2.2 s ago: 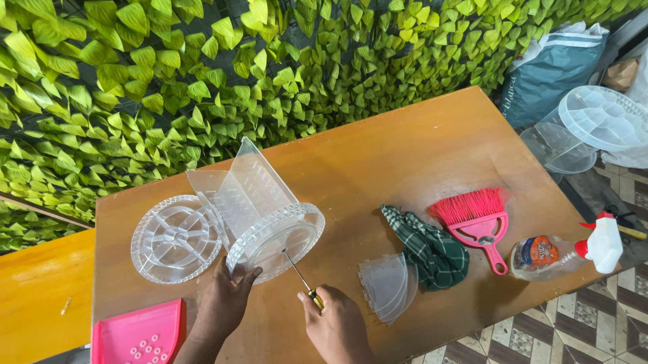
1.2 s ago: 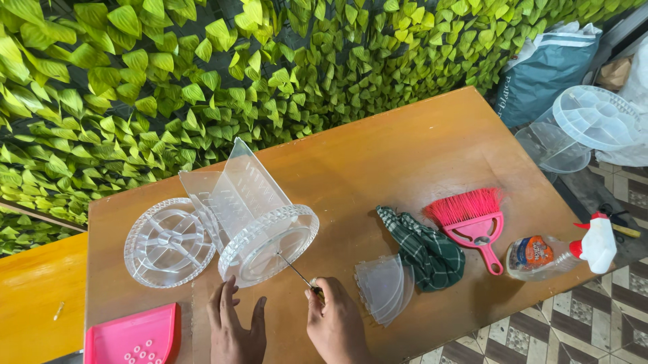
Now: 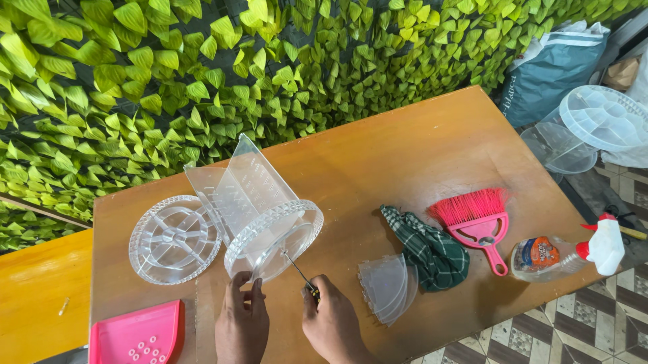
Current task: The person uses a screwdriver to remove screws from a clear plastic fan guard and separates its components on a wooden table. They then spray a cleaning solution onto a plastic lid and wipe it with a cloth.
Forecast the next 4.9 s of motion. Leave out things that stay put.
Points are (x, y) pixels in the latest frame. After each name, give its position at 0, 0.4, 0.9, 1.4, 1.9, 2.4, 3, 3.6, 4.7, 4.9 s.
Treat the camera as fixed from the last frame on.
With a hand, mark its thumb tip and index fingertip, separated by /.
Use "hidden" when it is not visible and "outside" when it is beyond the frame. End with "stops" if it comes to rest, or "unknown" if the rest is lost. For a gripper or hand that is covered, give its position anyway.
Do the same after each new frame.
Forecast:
screwdriver with yellow and black handle: (307, 282) (314, 297) (310, 333) (323, 319) (280, 315) (245, 336) (239, 346) (357, 346) (431, 305) (429, 314)
flat clear disc with white rim: (282, 251) (288, 272) (271, 318) (246, 330) (234, 342) stops
small metal screw: hidden hidden hidden hidden hidden (231, 348) hidden hidden (112, 363) (112, 363)
left hand: (260, 286)/(249, 274) (256, 304)/(255, 291) (240, 344)/(243, 338) (216, 352)/(217, 348) outside/(204, 361) outside/(241, 348) (216, 360)/(222, 359) (121, 360)/(115, 351) (209, 350)/(200, 343) (209, 353)/(202, 345)
right hand: (305, 291)/(314, 292) (311, 302)/(315, 306) (306, 335)/(309, 332) (317, 330)/(324, 322) (280, 322)/(285, 320) (228, 360)/(231, 359) outside/(246, 361) (348, 352)/(356, 345) (433, 313)/(435, 303) (430, 320)/(430, 308)

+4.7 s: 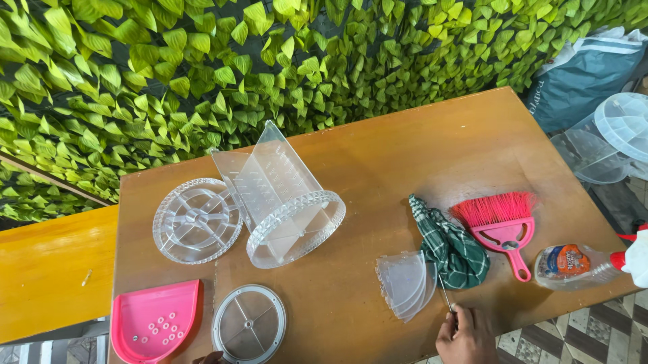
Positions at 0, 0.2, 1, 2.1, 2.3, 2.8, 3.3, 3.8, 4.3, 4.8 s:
screwdriver with yellow and black handle: (450, 305) (447, 314) (465, 309) (337, 227) (337, 228) (337, 223) (327, 224) (326, 230) (325, 235) (325, 239)
flat clear disc with white rim: (249, 324) (249, 324) (249, 327) (272, 318) stops
left hand: (223, 333)/(216, 326) (224, 335)/(218, 328) (233, 316)/(225, 300) (289, 238)/(303, 201) (290, 239)/(304, 201) (286, 231)/(302, 199) (289, 233)/(305, 200) (287, 234)/(304, 203) (289, 238)/(309, 205) (292, 240)/(311, 208)
right hand: (451, 314)/(453, 304) (447, 320)/(448, 308) (458, 302)/(462, 298) (338, 242)/(345, 232) (337, 243)/(345, 233) (340, 232)/(344, 223) (325, 215)/(334, 239) (325, 215)/(334, 242) (329, 221)/(330, 246) (338, 220)/(327, 247)

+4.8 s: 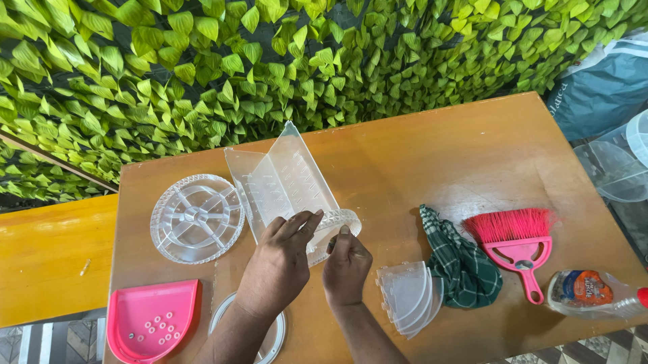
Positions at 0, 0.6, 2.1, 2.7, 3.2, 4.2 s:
clear plastic organizer frame with dividers and round base: (293, 199) (291, 198) (292, 204) (289, 206) (281, 211) (279, 210)
screwdriver with yellow and black handle: (331, 246) (330, 306) (358, 291) (361, 279) (343, 262) (340, 258)
left hand: (297, 248)/(319, 215) (306, 257)/(312, 221) (189, 306)/(179, 288) (266, 272)/(256, 242) (250, 287)/(238, 258) (246, 288)/(239, 263)
right hand: (347, 226)/(333, 253) (330, 256)/(328, 284) (351, 260)/(346, 277) (355, 255)/(349, 273) (345, 257)/(344, 277) (340, 253)/(340, 272)

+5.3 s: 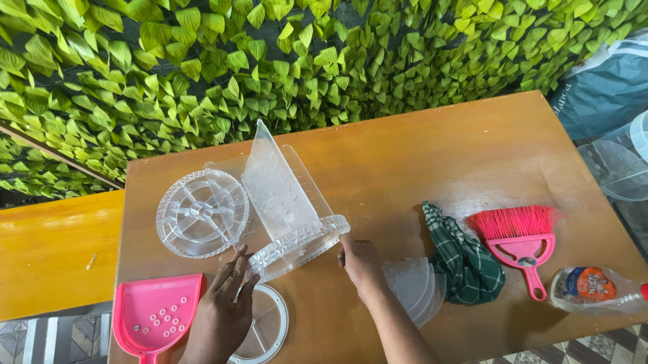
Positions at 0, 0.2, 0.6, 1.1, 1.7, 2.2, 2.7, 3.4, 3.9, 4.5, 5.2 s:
clear plastic organizer frame with dividers and round base: (282, 205) (284, 204) (286, 207) (295, 202) stops
screwdriver with yellow and black handle: (341, 257) (341, 258) (340, 261) (339, 266) (297, 272) (292, 266) (286, 271) (281, 264) hidden hidden (287, 266)
left hand: (253, 281)/(245, 254) (252, 278)/(243, 251) (253, 278)/(245, 251) (267, 278)/(261, 249) (270, 273)/(266, 243) (267, 273)/(264, 243) (266, 271)/(262, 242) (265, 271)/(261, 244) (266, 272)/(262, 242) stops
right hand: (343, 236)/(345, 263) (344, 238)/(346, 261) (335, 243)/(343, 261) (336, 272)/(334, 272) (299, 283)/(304, 283) (304, 286)/(308, 283) (286, 275)/(284, 291) (283, 266)/(293, 291) (278, 258)/(289, 290) (277, 266)/(284, 277) (281, 267)/(299, 279)

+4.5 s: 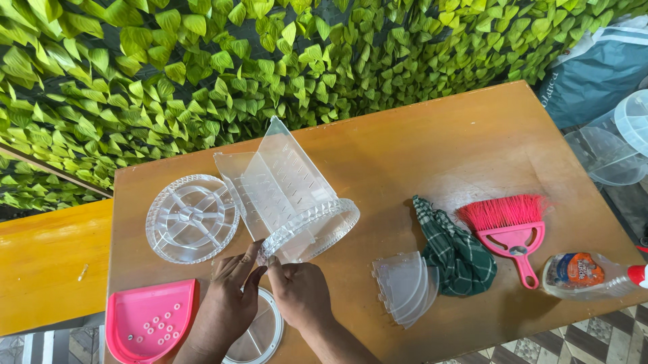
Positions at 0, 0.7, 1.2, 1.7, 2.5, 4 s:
screwdriver with yellow and black handle: hidden (280, 266) (281, 268) (280, 268) (271, 307) (266, 326)
left hand: (259, 275)/(257, 242) (260, 277)/(256, 245) (259, 282)/(257, 248) (258, 282)/(256, 248) (262, 284)/(258, 252) (264, 287)/(256, 244)
right hand: (270, 266)/(279, 277) (274, 267)/(293, 278) (278, 267)/(296, 273) (274, 269)/(295, 277) (290, 259)/(282, 296) (275, 287)/(277, 332)

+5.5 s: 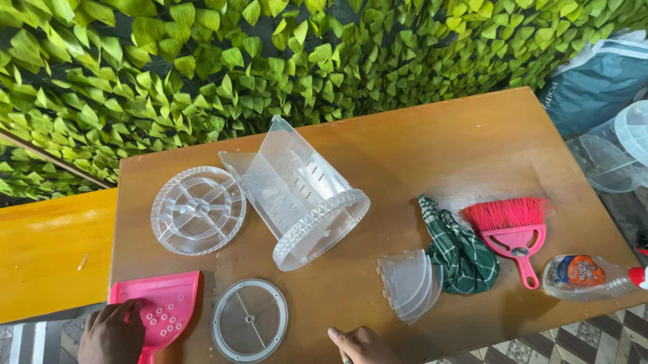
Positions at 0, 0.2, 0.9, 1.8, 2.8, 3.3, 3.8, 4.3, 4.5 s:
clear plastic organizer frame with dividers and round base: (299, 197) (299, 197) (297, 198) (325, 207) stops
screwdriver with yellow and black handle: (344, 356) (350, 354) (379, 254) (362, 298) (311, 282) (313, 274) (308, 276) stops
left hand: (136, 308)/(134, 302) (134, 314)/(132, 307) (294, 286)/(285, 270) (294, 262)/(282, 242) (284, 271)/(280, 243) (291, 271)/(288, 243) stops
right hand: (333, 333)/(352, 358) (339, 328)/(356, 354) (360, 213)/(374, 198) (350, 266)/(355, 279) (318, 289)/(314, 297) (320, 282)/(319, 285) (308, 291)/(313, 290) (308, 268)/(304, 295) (307, 270)/(306, 295)

